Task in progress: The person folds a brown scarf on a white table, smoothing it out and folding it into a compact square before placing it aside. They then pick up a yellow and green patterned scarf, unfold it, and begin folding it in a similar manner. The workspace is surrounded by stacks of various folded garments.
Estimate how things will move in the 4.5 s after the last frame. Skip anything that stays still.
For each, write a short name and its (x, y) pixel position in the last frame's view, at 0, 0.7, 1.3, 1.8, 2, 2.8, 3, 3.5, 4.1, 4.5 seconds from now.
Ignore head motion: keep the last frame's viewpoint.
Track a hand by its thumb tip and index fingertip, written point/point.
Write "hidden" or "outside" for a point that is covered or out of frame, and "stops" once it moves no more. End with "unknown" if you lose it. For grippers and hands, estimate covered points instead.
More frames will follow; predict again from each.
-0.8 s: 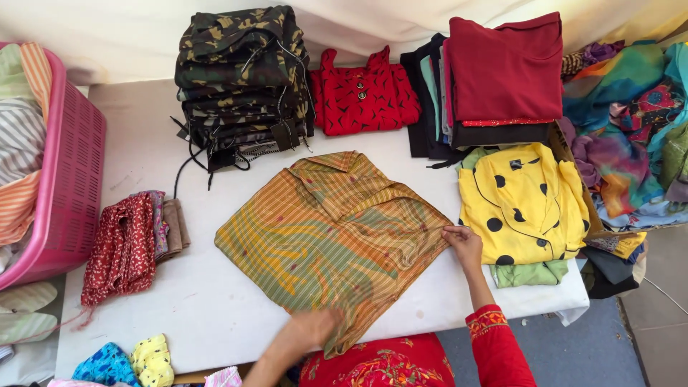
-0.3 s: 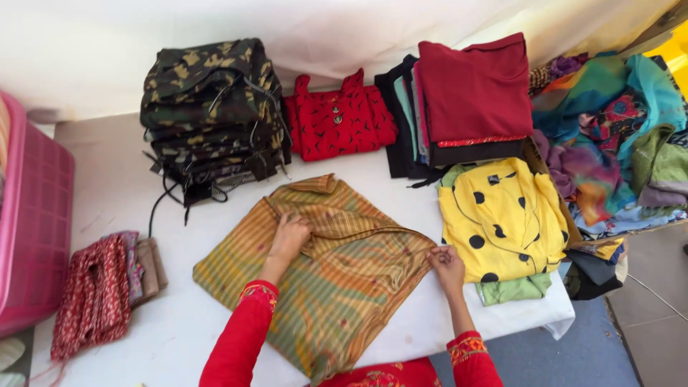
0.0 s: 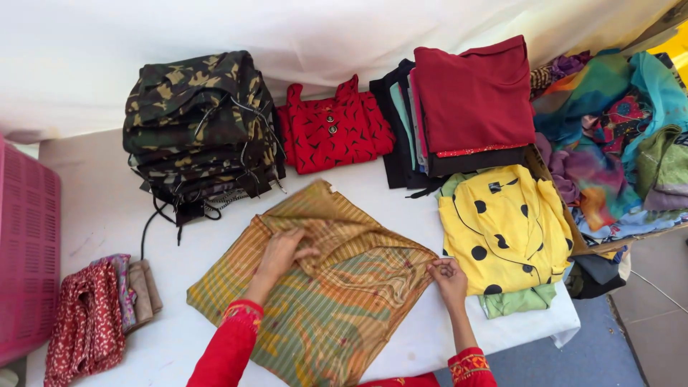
brown, yellow and green striped scarf: (314, 285) (317, 287) (317, 273) (314, 277) (315, 281) (299, 206) (273, 187) (283, 302) (286, 318) (292, 316)
left hand: (315, 256)/(306, 236) (309, 211)/(310, 209) (309, 184)/(303, 174) (298, 177)/(288, 166) (298, 185)/(288, 178) (204, 198)/(185, 186) (174, 278)/(150, 265) outside/(265, 386) outside (260, 224)/(257, 214)
right hand: (428, 265)/(434, 263) (429, 264)/(436, 262) (429, 266)/(435, 264) (431, 265)/(436, 253) (432, 265)/(433, 259) (429, 185)/(433, 182) (433, 189)/(432, 182) (401, 264)/(393, 259) (403, 303)/(394, 295) (404, 304)/(395, 295)

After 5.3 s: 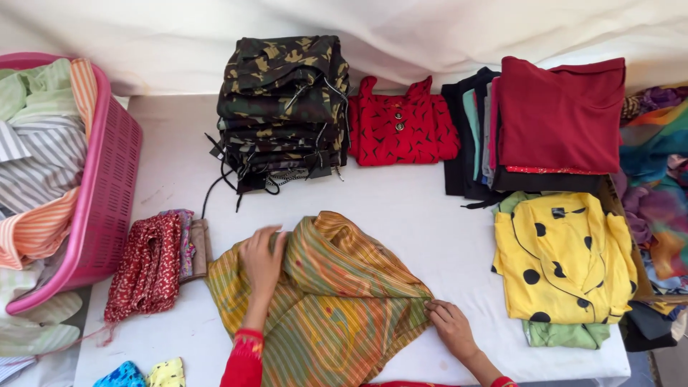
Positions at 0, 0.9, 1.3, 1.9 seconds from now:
brown, yellow and green striped scarf: (317, 299) (315, 276) (321, 283) (331, 287)
left hand: (288, 236)/(280, 227) (353, 265)/(337, 243) (364, 335)/(360, 304) outside/(309, 372)
right hand: (434, 318)/(428, 311) (434, 318)/(424, 303) (442, 314)/(434, 303) (459, 310)/(454, 304)

